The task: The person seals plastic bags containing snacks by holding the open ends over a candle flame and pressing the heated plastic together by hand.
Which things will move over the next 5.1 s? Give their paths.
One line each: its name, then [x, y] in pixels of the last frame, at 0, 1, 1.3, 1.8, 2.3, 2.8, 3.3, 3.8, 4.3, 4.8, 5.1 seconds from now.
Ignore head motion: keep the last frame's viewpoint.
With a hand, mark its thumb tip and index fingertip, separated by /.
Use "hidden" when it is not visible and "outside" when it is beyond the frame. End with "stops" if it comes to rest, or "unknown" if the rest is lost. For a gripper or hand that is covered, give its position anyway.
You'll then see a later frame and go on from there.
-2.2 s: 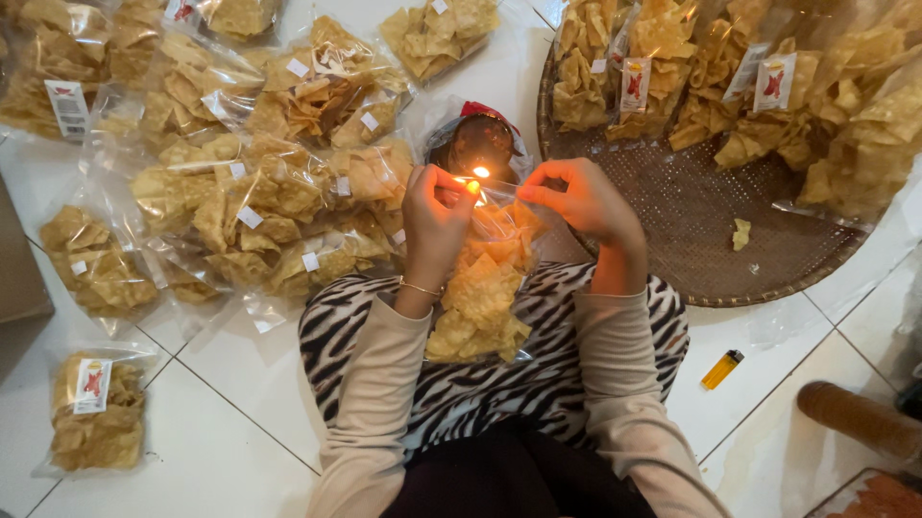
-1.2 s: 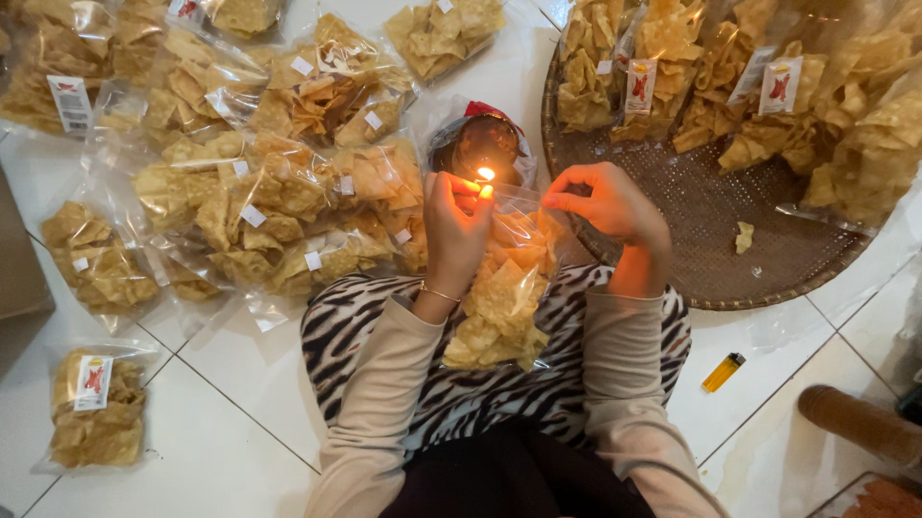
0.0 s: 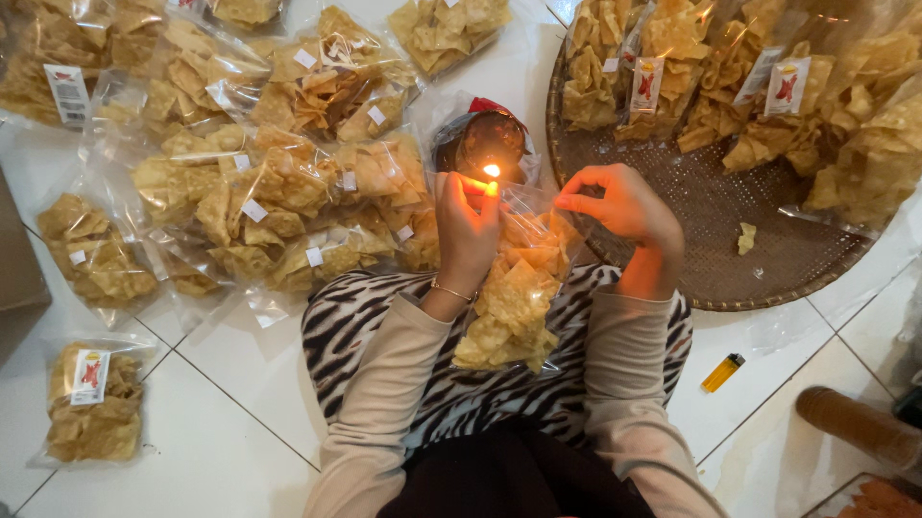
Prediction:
clear plastic bag of chips: [516, 285] [496, 284] [485, 275] [481, 274] [480, 275] [480, 274] [478, 274] [475, 274] stops
left hand: [496, 185]/[482, 196] [482, 196]/[469, 202] [473, 185]/[463, 192] [469, 183]/[460, 188] [466, 177]/[457, 186] [461, 177]/[452, 187] [452, 179]/[446, 188] [443, 181]/[436, 187] [433, 186]/[427, 192] [421, 192]/[414, 195] [414, 195]/[407, 197]
right hand: [562, 202]/[564, 200] [519, 196]/[520, 195] [513, 190]/[512, 197] [514, 188]/[520, 199] [515, 186]/[518, 196] [513, 185]/[520, 194] [510, 185]/[528, 196] [524, 187]/[534, 197] [518, 182]/[525, 192] [511, 178]/[516, 185] [508, 179]/[511, 185]

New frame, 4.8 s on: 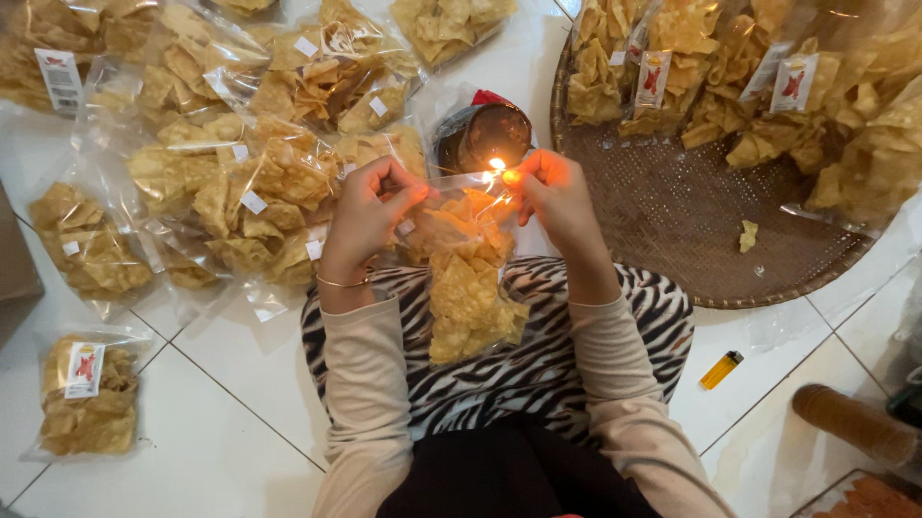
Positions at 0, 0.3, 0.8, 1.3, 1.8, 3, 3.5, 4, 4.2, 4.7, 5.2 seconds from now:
clear plastic bag of chips: [471, 273] [468, 274] [465, 278] [463, 279] [461, 280] [471, 318] [472, 331] [323, 212] [231, 132] [212, 94] [212, 94]
clear plastic bag of chips with label: [670, 69] [670, 69] [670, 69] [670, 69] [670, 69] [670, 69] [670, 69] [670, 69] [670, 69] [670, 69] [690, 47]
left hand: [421, 188]/[414, 192] [414, 192]/[407, 193] [407, 194]/[398, 196] [401, 200]/[392, 203] [403, 208]/[394, 212] [439, 244]/[427, 243] [436, 262]/[419, 268] [191, 216]/[201, 236] [127, 209]/[161, 220] [210, 190]/[153, 204] [346, 169]/[315, 161]
right hand: [512, 175]/[516, 183] [509, 176]/[511, 182] [508, 178]/[509, 181] [502, 179]/[501, 181] [505, 184]/[516, 186] [507, 263]/[490, 229] [511, 256]/[501, 221] [669, 177]/[671, 186] [722, 146]/[724, 162] [654, 119]/[684, 96] [633, 76]/[730, 55]

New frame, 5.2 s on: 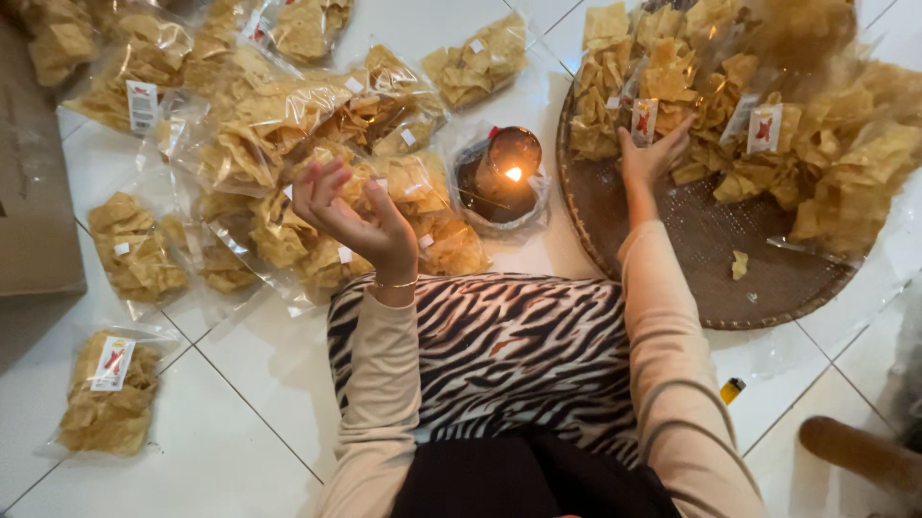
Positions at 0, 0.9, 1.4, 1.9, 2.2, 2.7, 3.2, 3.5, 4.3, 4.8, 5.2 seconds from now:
clear plastic bag of chips with label: [660, 98] [710, 87] [698, 309] [523, 461] outside outside outside outside outside outside outside
left hand: [368, 181]/[343, 172] [361, 186]/[337, 173] [523, 276]/[504, 213] [509, 412]/[469, 319] [533, 464]/[520, 386] [532, 473]/[510, 409] [542, 473]/[538, 459] [523, 477]/[521, 465] [496, 505]/[493, 452] [525, 485]/[503, 426] [516, 487]/[514, 466]
right hand: [620, 130]/[701, 111] [692, 120]/[726, 93] [629, 270]/[650, 184] [554, 401]/[546, 344] [527, 415]/[540, 405] [562, 443]/[559, 428] [571, 487]/[567, 462] [566, 508]/[576, 471] [572, 447]/[572, 439] [515, 474]/[512, 461] [565, 449]/[569, 444]

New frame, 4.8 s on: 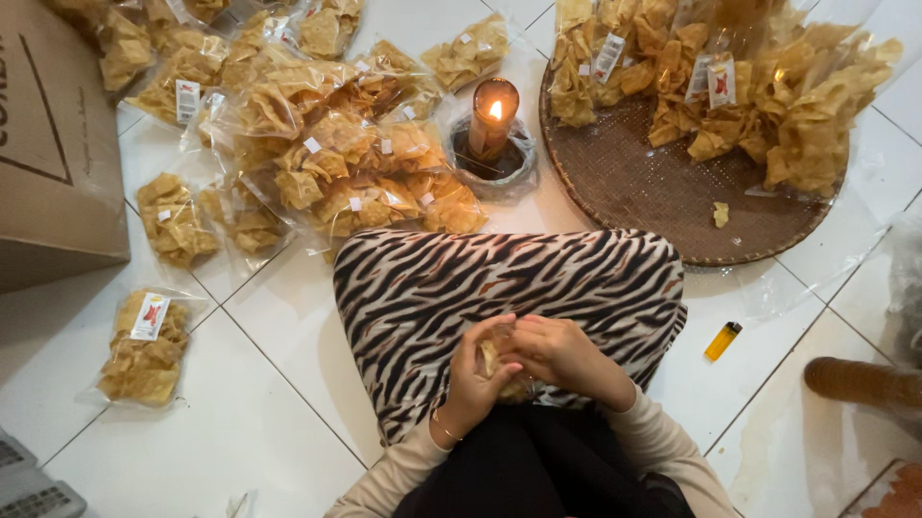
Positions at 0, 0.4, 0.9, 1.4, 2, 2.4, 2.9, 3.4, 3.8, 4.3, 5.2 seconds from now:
left hand: [519, 366]/[496, 318] [507, 353]/[506, 340] [506, 356]/[510, 352] [471, 349]/[492, 360] [505, 350]/[499, 339] [511, 358]/[497, 351] [486, 354]/[474, 371] [504, 361]/[496, 336] [519, 360]/[509, 352] [495, 343]/[481, 354] [511, 368]/[499, 344]
right hand: [510, 364]/[507, 351] [553, 330]/[561, 342] [566, 352]/[570, 351] [563, 328]/[565, 354] [554, 320]/[571, 339] [562, 325]/[576, 340] [561, 326]/[570, 358] [553, 320]/[566, 348] [557, 321]/[569, 348] [558, 316]/[560, 348] [524, 354]/[527, 341]

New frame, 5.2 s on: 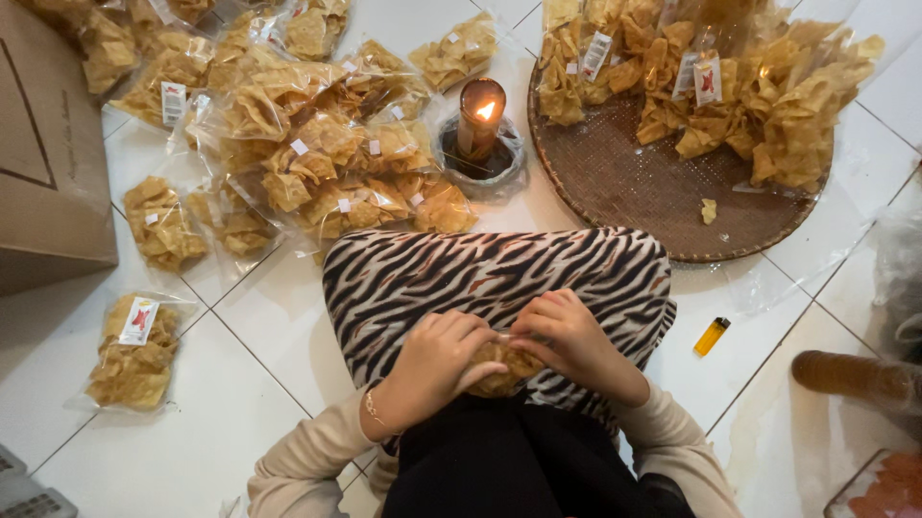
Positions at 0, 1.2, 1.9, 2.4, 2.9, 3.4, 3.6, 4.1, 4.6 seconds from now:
clear plastic bag of chips with label: [501, 367] [500, 361] [487, 358] [483, 324] [464, 218] [468, 207] [467, 204] [470, 201] [474, 201]
left hand: [499, 364]/[487, 339] [463, 332]/[447, 339] [473, 334]/[462, 329] [462, 277]/[444, 278] [475, 129]/[466, 135] [466, 132]/[469, 142] [461, 128]/[464, 139] [457, 123]/[454, 128] [464, 125]/[455, 129]
right hand: [513, 349]/[516, 335] [523, 307]/[535, 315] [490, 328]/[492, 318] [486, 278]/[487, 274] [497, 141]/[495, 140] [492, 131]/[491, 136] stops

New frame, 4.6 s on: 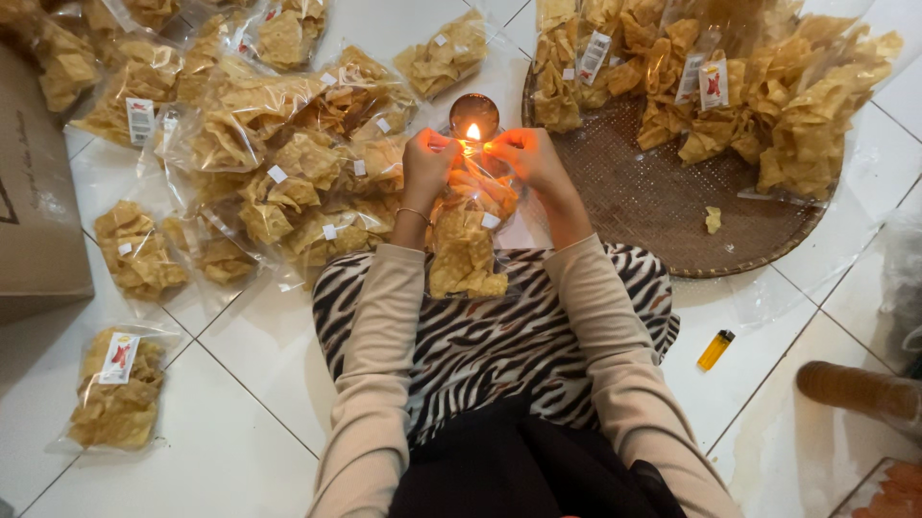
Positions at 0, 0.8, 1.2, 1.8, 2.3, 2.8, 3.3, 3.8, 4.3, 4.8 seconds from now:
clear plastic bag of chips with label: [470, 224] [469, 225] [473, 227] [479, 230] [485, 232] [487, 233] [490, 233] [488, 235] [479, 237] [465, 231]
left hand: [457, 142]/[448, 146] [459, 143]/[451, 147] [462, 145]/[451, 146] [464, 147]/[453, 148] [471, 147]/[459, 151] [471, 145]/[460, 151] [474, 144]/[466, 153] [461, 146]/[456, 152] [461, 153]/[468, 156] [445, 142]/[440, 150]
right hand: [493, 147]/[490, 156] [499, 151]/[497, 158] [507, 154]/[507, 157] [519, 162]/[516, 161] [523, 162]/[521, 162] [525, 163]/[524, 163] [529, 165]/[529, 165] [522, 168]/[516, 166] [502, 162]/[498, 161] [486, 152]/[483, 161]

